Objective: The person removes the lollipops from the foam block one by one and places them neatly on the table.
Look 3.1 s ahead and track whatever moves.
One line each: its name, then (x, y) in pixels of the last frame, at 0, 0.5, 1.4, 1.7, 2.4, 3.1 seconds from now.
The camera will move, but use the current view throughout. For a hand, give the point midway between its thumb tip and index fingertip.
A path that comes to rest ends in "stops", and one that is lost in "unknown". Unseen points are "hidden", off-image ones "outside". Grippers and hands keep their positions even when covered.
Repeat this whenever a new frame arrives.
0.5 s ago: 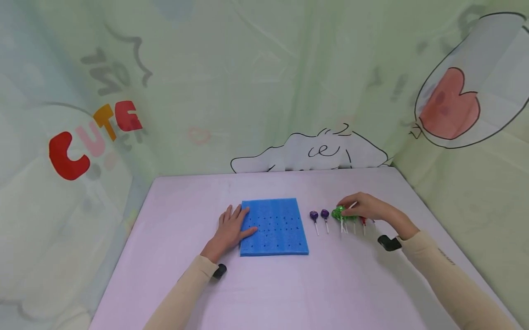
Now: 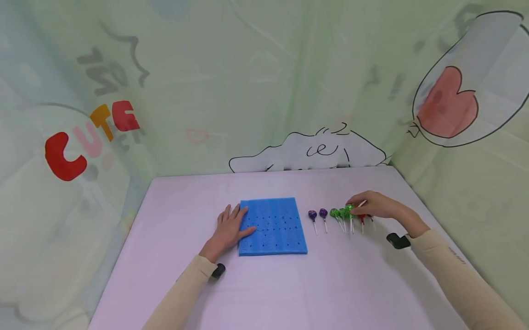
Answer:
green lollipop: (350, 213) (362, 211) (379, 213) stops
right hand: (360, 209) (372, 209) (390, 211) stops

